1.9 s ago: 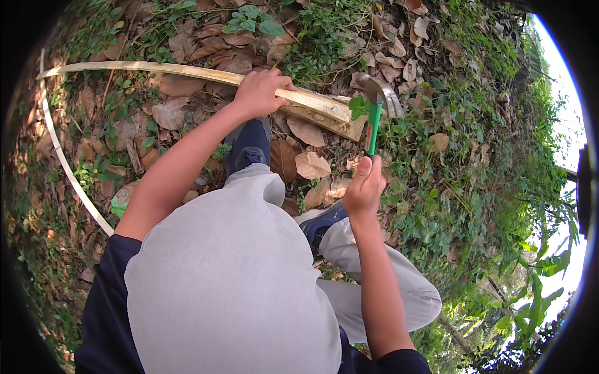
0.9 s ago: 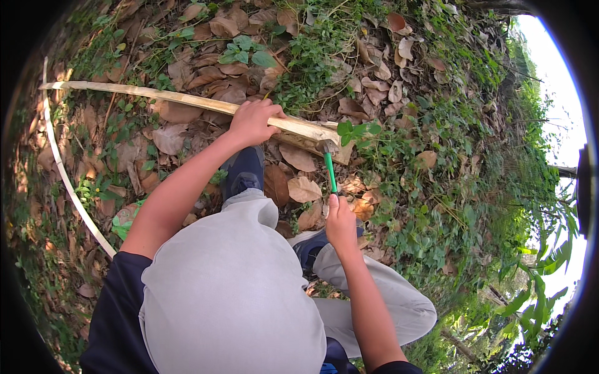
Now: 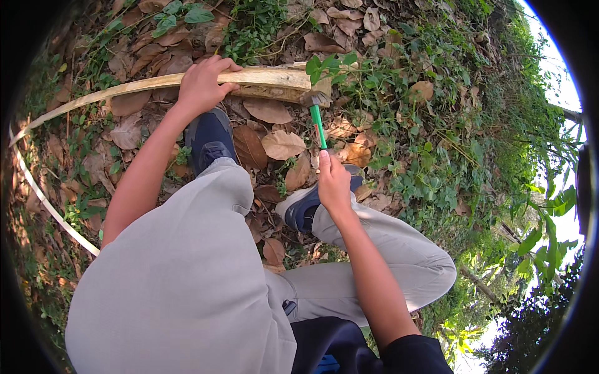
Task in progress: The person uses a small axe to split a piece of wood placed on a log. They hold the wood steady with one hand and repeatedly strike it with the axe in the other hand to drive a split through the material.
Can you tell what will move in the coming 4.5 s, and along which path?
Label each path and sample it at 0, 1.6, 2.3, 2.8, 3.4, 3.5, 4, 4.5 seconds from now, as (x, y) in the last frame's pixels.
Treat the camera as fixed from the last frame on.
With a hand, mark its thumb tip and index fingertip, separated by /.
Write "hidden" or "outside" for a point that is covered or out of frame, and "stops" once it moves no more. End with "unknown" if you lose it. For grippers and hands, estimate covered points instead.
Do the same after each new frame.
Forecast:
green-handled claw hammer: (318, 122) (305, 109) (296, 104) (306, 109) (337, 87) (308, 110) (343, 80) (311, 108)
right hand: (327, 152)/(323, 167) (309, 150)/(317, 156) (303, 145)/(313, 151) (306, 146)/(315, 155) (320, 129)/(325, 140) (308, 146)/(316, 154) (330, 133)/(330, 139) (313, 147)/(319, 152)

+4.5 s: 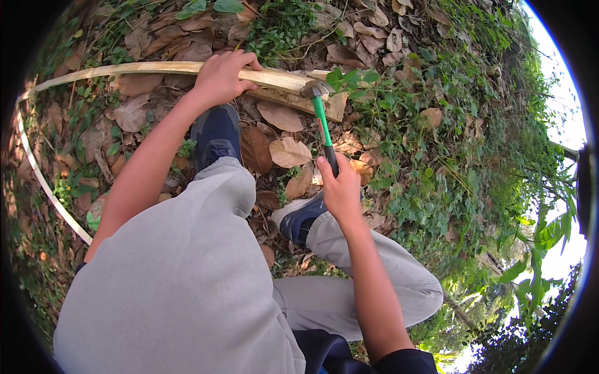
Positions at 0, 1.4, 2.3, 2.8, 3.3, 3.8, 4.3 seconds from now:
green-handled claw hammer: (322, 118) (318, 118) (342, 100) (317, 127) (367, 107) (316, 116) (314, 126)
right hand: (320, 158)/(324, 163) (318, 161)/(324, 167) (334, 146)/(335, 156) (311, 162)/(318, 170) (335, 142)/(338, 153) (313, 160)/(318, 169) (308, 163)/(315, 169)

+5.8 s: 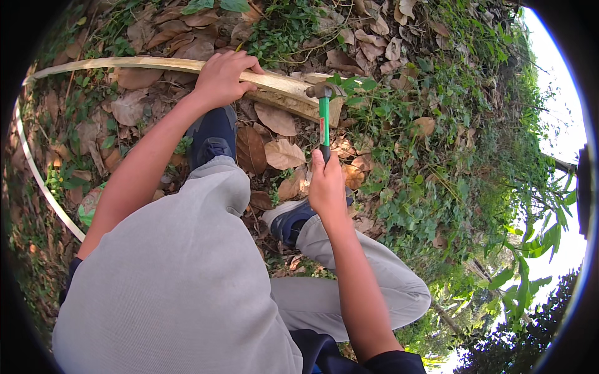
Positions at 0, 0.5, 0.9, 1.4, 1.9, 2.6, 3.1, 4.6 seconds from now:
green-handled claw hammer: (324, 119) (363, 95) (327, 118) (345, 111) (347, 109) (319, 114) (317, 122) (330, 117)
right hand: (317, 149)/(321, 162) (354, 135)/(344, 147) (331, 150)/(329, 162) (340, 145)/(331, 152) (350, 145)/(343, 164) (327, 147)/(324, 168) (314, 152)/(312, 163) (331, 142)/(332, 157)

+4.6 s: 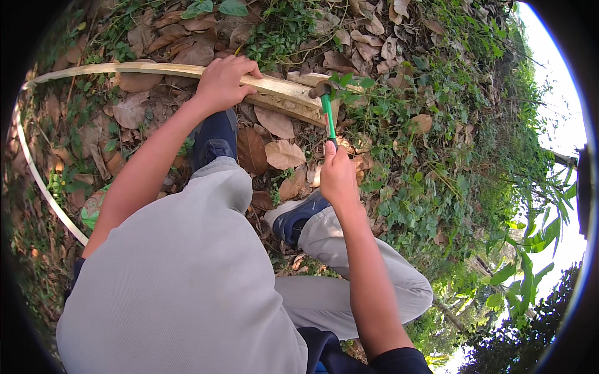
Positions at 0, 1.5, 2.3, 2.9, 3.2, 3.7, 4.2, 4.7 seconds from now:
green-handled claw hammer: (328, 116) (324, 125) (318, 132) (363, 102) (325, 129) (339, 108) (341, 98) (322, 127)
right hand: (330, 140)/(331, 155) (320, 153)/(317, 164) (316, 160)/(316, 167) (346, 141)/(337, 147) (328, 159)/(326, 173) (333, 145)/(332, 153) (344, 139)/(342, 157) (325, 157)/(322, 170)

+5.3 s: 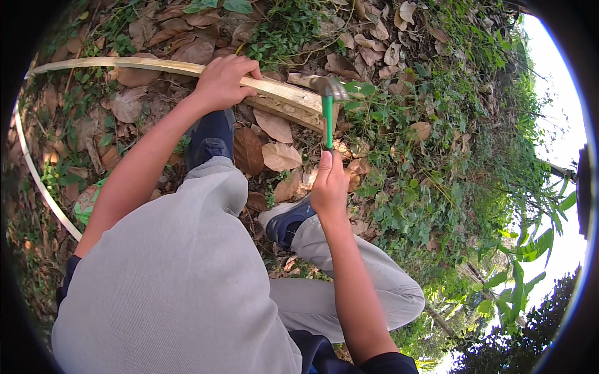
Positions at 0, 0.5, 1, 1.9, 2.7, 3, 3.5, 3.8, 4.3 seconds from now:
green-handled claw hammer: (328, 119) (385, 94) (323, 132) (332, 93) (348, 94) (332, 110) (380, 91) (312, 120) (397, 78)
right hand: (327, 155)/(323, 163) (372, 140)/(353, 154) (325, 163)/(318, 180) (343, 134)/(329, 163) (359, 134)/(344, 159) (335, 142)/(330, 158) (380, 131)/(361, 153) (316, 150)/(315, 167) (385, 125)/(360, 144)

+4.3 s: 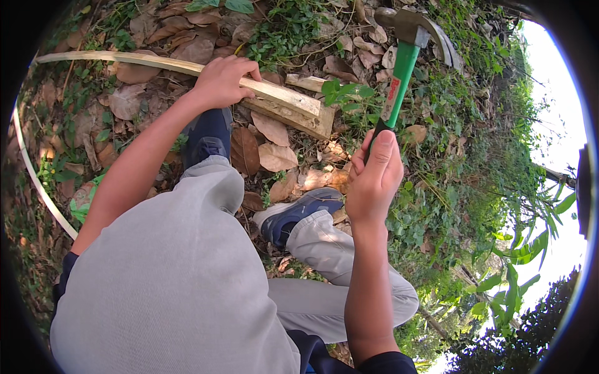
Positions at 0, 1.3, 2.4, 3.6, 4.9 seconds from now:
green-handled claw hammer: (398, 84) (342, 119) (404, 106) (317, 128) (316, 125)
right hand: (385, 130)/(358, 148) (347, 154)/(340, 178) (374, 145)/(352, 157) (317, 159)/(311, 180) (319, 154)/(317, 169)

